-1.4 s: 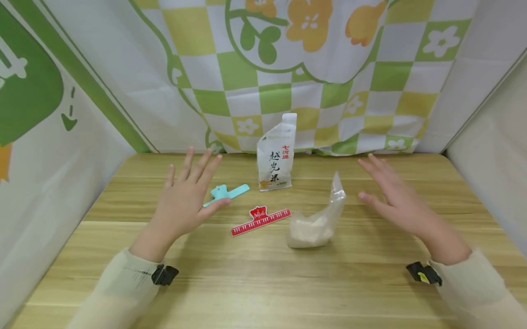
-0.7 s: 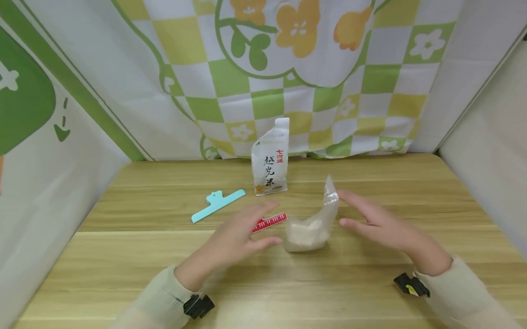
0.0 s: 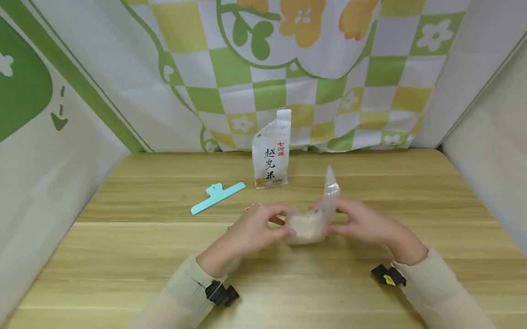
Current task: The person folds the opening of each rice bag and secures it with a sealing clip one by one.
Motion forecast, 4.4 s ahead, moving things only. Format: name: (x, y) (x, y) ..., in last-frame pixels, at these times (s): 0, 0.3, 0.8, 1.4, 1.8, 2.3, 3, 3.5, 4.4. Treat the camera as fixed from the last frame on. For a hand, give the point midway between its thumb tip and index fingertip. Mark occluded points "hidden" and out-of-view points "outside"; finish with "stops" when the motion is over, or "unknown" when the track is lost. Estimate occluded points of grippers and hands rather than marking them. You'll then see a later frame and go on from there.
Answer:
clear plastic rice bag: (310, 222) (311, 223) (316, 220) (321, 212) (320, 211) (323, 209) (323, 210) (321, 208) (318, 208)
left hand: (289, 221) (289, 221) (294, 221) (300, 204) (300, 200) (302, 200) (305, 196) (302, 196) (300, 193)
right hand: (308, 219) (306, 220) (313, 216) (322, 208) (323, 206) (326, 202) (332, 178) (336, 175) (327, 179)

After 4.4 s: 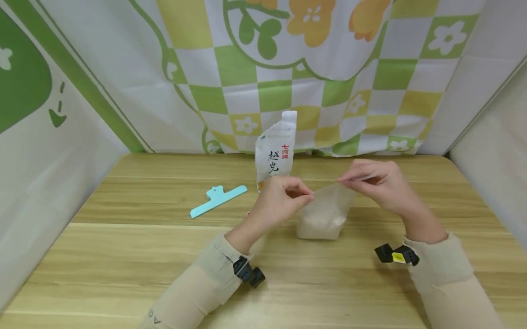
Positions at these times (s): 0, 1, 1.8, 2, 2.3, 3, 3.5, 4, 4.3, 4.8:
left hand: (305, 197) (302, 203) (310, 197) (312, 196) (314, 195) (314, 195) (327, 191) (328, 194) stops
right hand: (334, 183) (340, 184) (337, 180) (335, 176) (334, 174) (339, 171) (339, 175) (343, 176) (344, 177) (335, 186)

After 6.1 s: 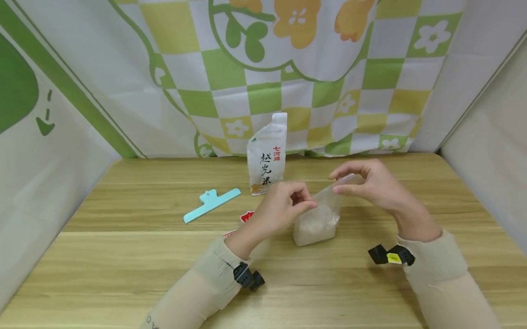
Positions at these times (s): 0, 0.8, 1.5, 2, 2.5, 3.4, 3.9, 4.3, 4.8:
red piano-pattern sealing clip: (247, 218) (247, 218) (247, 218) (247, 218) (247, 218) (258, 228) (258, 223) (260, 217) (271, 205)
left hand: (305, 205) (301, 204) (301, 203) (283, 204) (252, 206) (247, 216) (247, 212) (247, 204) (252, 199)
right hand: (322, 184) (315, 192) stops

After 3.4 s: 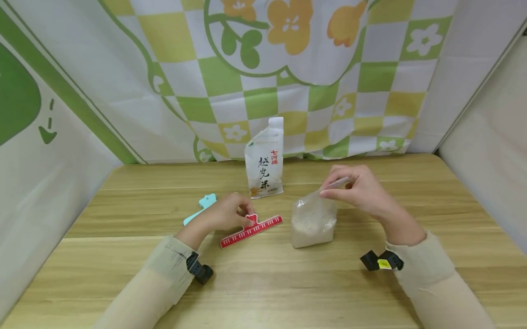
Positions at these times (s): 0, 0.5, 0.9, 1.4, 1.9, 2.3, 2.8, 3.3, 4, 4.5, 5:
red piano-pattern sealing clip: (251, 230) (252, 225) (252, 219) (260, 208) (266, 209) (271, 213) (271, 214) (275, 214) (279, 215) (289, 222) (290, 223)
left hand: (246, 220) (246, 215) (245, 207) (250, 202) (255, 204) (259, 207) (261, 209) (265, 211) (267, 210) (271, 216) (275, 216)

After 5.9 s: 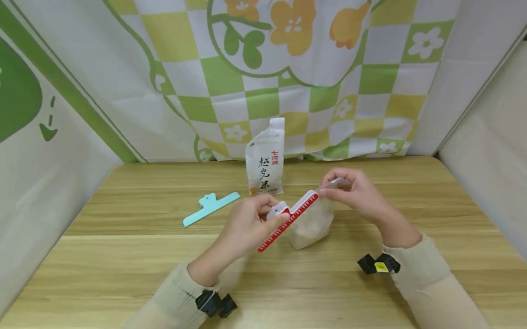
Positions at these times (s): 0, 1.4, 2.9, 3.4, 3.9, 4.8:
red piano-pattern sealing clip: (287, 220) (294, 219) (299, 209) (299, 208) (300, 208) (295, 204)
left hand: (278, 215) (287, 211) (291, 202) (293, 210) (291, 213) (285, 209)

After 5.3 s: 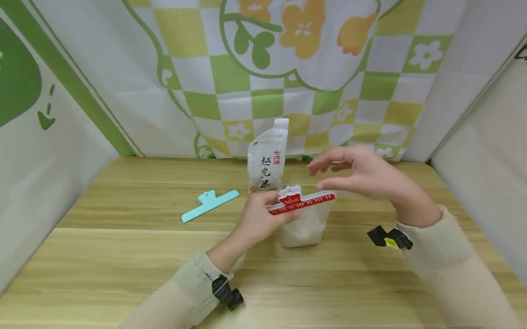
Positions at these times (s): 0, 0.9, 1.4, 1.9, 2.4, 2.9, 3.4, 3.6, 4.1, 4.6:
red piano-pattern sealing clip: (297, 204) (294, 206) (296, 206) (299, 207) (307, 205) (311, 205) (311, 207) (312, 206) (310, 207) (307, 208)
left hand: (287, 209) (284, 214) (285, 215) (285, 213) (284, 212) (285, 215) (282, 221) (281, 221) (281, 212) (282, 220)
right hand: (304, 180) (289, 200) (293, 200) (300, 197) (308, 194) (313, 193) (315, 194) (315, 192) (314, 191) (308, 198)

